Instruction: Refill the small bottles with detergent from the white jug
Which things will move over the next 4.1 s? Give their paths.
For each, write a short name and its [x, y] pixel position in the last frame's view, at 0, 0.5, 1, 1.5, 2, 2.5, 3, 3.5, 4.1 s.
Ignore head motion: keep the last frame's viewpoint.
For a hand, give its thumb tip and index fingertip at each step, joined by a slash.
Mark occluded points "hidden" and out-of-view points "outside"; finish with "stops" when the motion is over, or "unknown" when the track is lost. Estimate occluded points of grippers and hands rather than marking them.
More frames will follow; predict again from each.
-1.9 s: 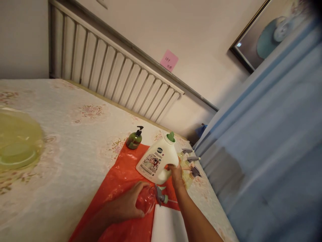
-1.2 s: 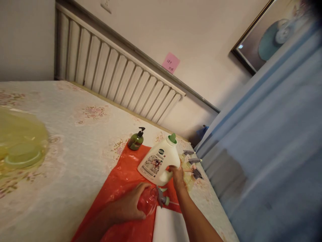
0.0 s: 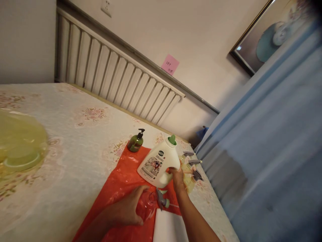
white detergent jug with green spout: [160, 163] [160, 163] [160, 163] [160, 163] [160, 163] [160, 163] [160, 163] [160, 162] [168, 138]
clear pink small bottle: [146, 205] [146, 206] [146, 206] [147, 205] [148, 204] [149, 203] [151, 209] [150, 210] [150, 211]
left hand: [139, 225]/[149, 188] [139, 226]/[147, 188] [138, 225]/[148, 191] [139, 223]/[150, 192] [141, 220]/[151, 190] [144, 219]/[153, 187] [143, 226]/[154, 195] [140, 229]/[151, 195] [140, 229]/[153, 196]
right hand: [170, 167]/[170, 163] [170, 167]/[170, 163] [170, 167]/[170, 163] [170, 167]/[169, 164] [170, 167]/[169, 164] [169, 168]/[169, 165] [170, 167]/[169, 165] [170, 164]/[170, 163] [181, 142]/[182, 145]

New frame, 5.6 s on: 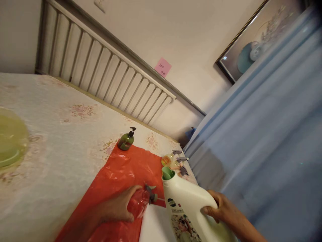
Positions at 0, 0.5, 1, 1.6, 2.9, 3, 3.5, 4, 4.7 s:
right hand: [201, 208]/[201, 205] [207, 211]/[194, 196] [206, 211]/[192, 195] [204, 214]/[191, 199] [203, 211]/[189, 197] [202, 210]/[189, 196] [201, 209]/[188, 196] [202, 209]/[189, 195] [201, 207]/[188, 191]

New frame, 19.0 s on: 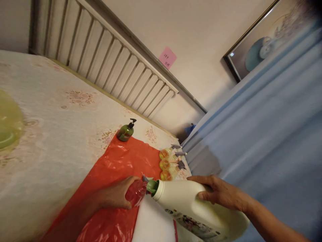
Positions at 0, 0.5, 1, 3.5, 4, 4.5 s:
white detergent jug with green spout: [196, 206] [196, 206] [196, 205] [156, 145] [154, 146] [153, 146]
right hand: [197, 197]/[185, 183] [197, 197]/[185, 182] [197, 196]/[186, 181] [164, 149]/[165, 147] [159, 150]/[160, 148] [160, 157]/[166, 152]

